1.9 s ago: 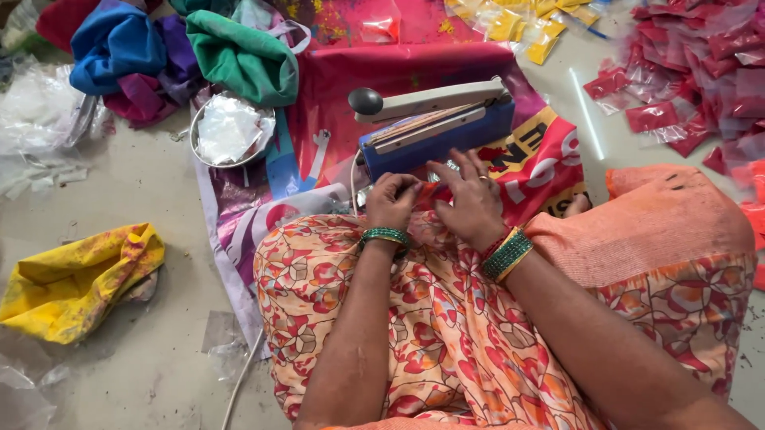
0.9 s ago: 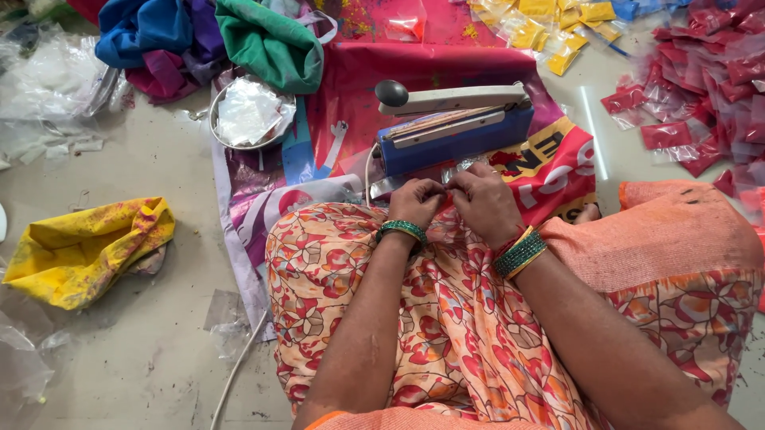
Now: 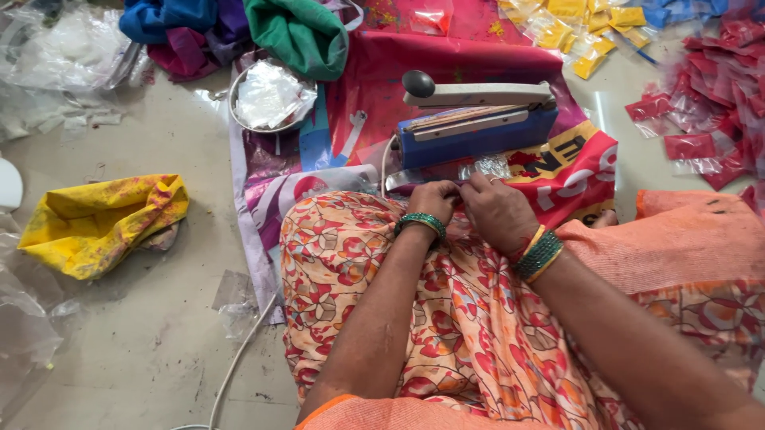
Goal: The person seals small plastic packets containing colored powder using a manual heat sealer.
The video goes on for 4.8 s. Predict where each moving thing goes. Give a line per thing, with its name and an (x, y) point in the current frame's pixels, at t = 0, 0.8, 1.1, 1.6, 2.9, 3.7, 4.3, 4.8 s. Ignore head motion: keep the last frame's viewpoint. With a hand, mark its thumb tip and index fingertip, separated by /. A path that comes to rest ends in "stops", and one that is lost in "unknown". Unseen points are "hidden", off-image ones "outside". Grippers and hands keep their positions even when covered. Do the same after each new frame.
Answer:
orange powder packet: hidden (473, 181) (464, 175) (463, 176) hidden (462, 185) (460, 179) (495, 169)
left hand: (455, 196)/(460, 190) (465, 188)/(472, 182) (467, 185)/(469, 178) (475, 183)/(469, 173) (469, 190)/(468, 184) (459, 185)/(452, 184) (453, 166)/(449, 167) (415, 157)/(420, 158)
right hand: (469, 199)/(470, 190) (479, 163)/(491, 162) (472, 169)/(474, 163) (470, 171)/(470, 169) (465, 187)/(472, 182) (498, 161)/(499, 167) (462, 195)/(454, 187) (494, 178)/(482, 169)

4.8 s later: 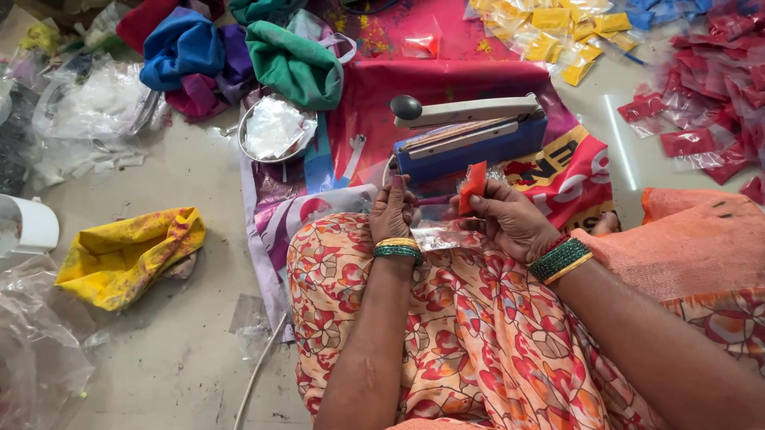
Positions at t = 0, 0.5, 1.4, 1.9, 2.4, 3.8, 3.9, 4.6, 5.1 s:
orange powder packet: (472, 188) (485, 186) (446, 189) (446, 183) stops
small clear plastic pouch: (438, 233) (402, 210) (405, 214) (407, 217) (431, 197) (428, 216) (430, 217) (434, 245) (438, 224)
left hand: (397, 179)/(404, 179) (332, 179)/(355, 168) (339, 181)/(362, 172) (346, 181)/(365, 174) (377, 178)/(378, 178) (432, 212)/(426, 210) (430, 212)/(427, 210) (439, 232)/(432, 226) (451, 243)/(460, 177)
right hand: (474, 196)/(463, 187) (485, 189)/(484, 182) (449, 192)/(456, 185) (451, 178)/(450, 182) (454, 193)/(454, 194) (440, 214)/(428, 207) (442, 216)/(430, 206) (446, 263)/(456, 257) (454, 244)/(440, 237)

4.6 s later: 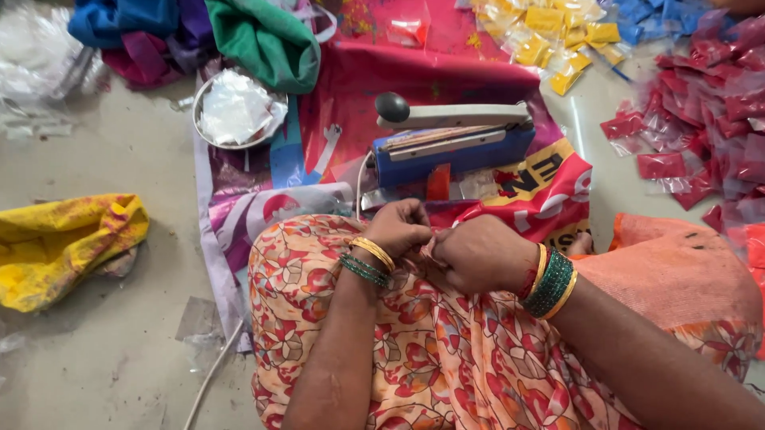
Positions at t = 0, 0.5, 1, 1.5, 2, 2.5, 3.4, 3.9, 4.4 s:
orange powder packet: (439, 182) (439, 182) (439, 182) (452, 188) (479, 154) (464, 193) (442, 208) (443, 211) (445, 205)
small clear plastic pouch: (428, 247) (436, 227) (420, 195) (415, 189) (432, 202) (441, 213) stops
left hand: (433, 233)/(426, 226) (451, 251)/(465, 180) (438, 215)/(431, 167) (445, 207)/(425, 156) (445, 224)/(441, 171) (446, 236)/(449, 185) (447, 234)/(452, 194) (453, 238)/(461, 201) (449, 234)/(455, 195)
right hand: (442, 270)/(452, 264) (451, 249)/(435, 239) (466, 166)/(462, 166) (455, 202)/(465, 194) (483, 161)/(479, 150) (481, 194)/(471, 185) (457, 208)/(441, 187) (461, 204)/(462, 193) (472, 198)/(458, 181)

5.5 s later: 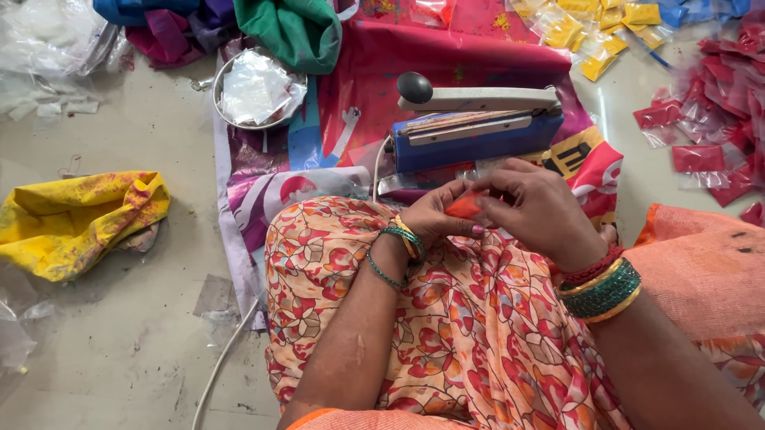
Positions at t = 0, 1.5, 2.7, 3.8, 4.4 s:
orange powder packet: (467, 203) (475, 201) (477, 189) (486, 178) (481, 188)
small clear plastic pouch: (460, 210) (464, 207) (468, 199) (474, 195) (465, 201)
left hand: (477, 229)/(485, 191) (473, 227)/(481, 198) (475, 214)/(481, 180) (462, 176)/(476, 173) (458, 178)/(461, 182)
right hand: (480, 202)/(477, 185) (500, 186)/(500, 174) (501, 181)/(495, 167) (509, 167)/(498, 156) (507, 181)/(504, 172)

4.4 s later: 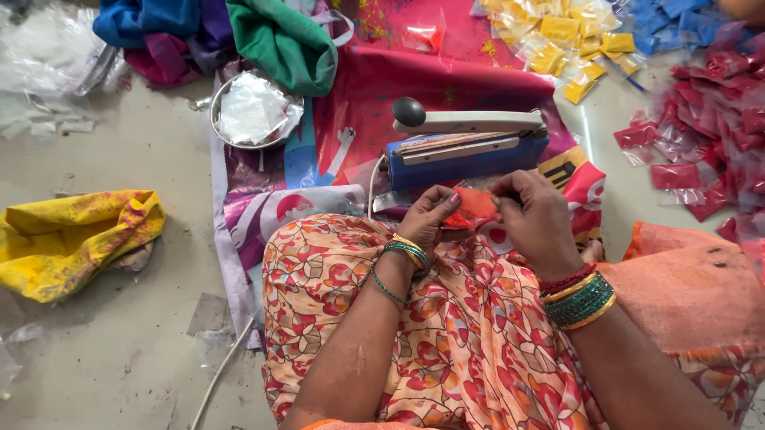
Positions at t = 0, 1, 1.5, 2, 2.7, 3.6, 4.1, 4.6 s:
orange powder packet: (477, 203) (472, 196) (471, 192) (474, 185) hidden hidden hidden hidden
small clear plastic pouch: (461, 216) (456, 214) (454, 213) (452, 210) (447, 200) (480, 216) (468, 213) (453, 206)
left hand: (454, 194)/(457, 198) (439, 185)/(462, 181) (434, 183)/(460, 181) (435, 184)/(460, 181) (439, 186)/(449, 187) (460, 198)/(472, 206) (463, 204)/(460, 200) (445, 187)/(444, 195)
right hand: (501, 196)/(498, 188) (492, 198)/(491, 191) (488, 194)/(492, 191) (487, 193)/(490, 189) (490, 202)/(478, 168) (515, 216)/(505, 199) (485, 207)/(480, 188) (470, 206)/(469, 200)

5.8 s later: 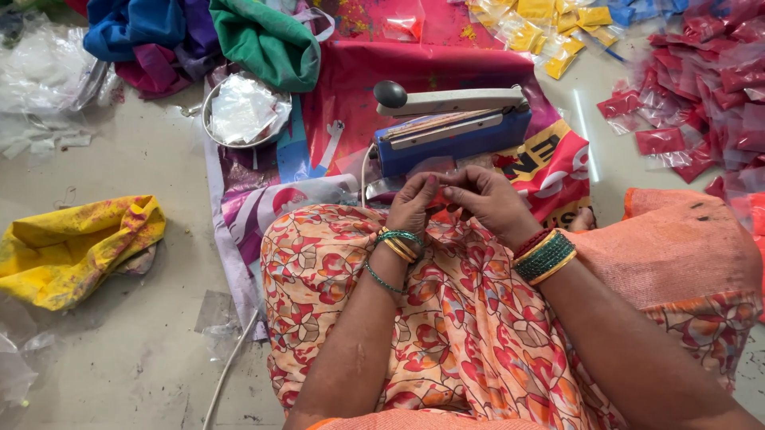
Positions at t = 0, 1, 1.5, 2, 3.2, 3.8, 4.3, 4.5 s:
small clear plastic pouch: (438, 191) (451, 189) (448, 195) (446, 188) (447, 160) (454, 149) stops
blue manual heat sealer: (452, 134) (452, 134) (452, 134) (452, 134) (480, 113) (467, 129) stops
left hand: (430, 177)/(443, 179) (433, 177)/(444, 179) (439, 182)/(442, 178) (431, 174)/(437, 175) (421, 62)/(409, 80) (413, 107)/(400, 87) (407, 112)/(392, 99) (406, 113)/(387, 102)
right hand: (449, 192)/(447, 189) (471, 177)/(467, 178) (464, 182)/(461, 178) (464, 176)/(459, 176) (448, 158)/(443, 160) (455, 150)/(450, 148) (458, 147)/(452, 147) (481, 143)/(464, 155)

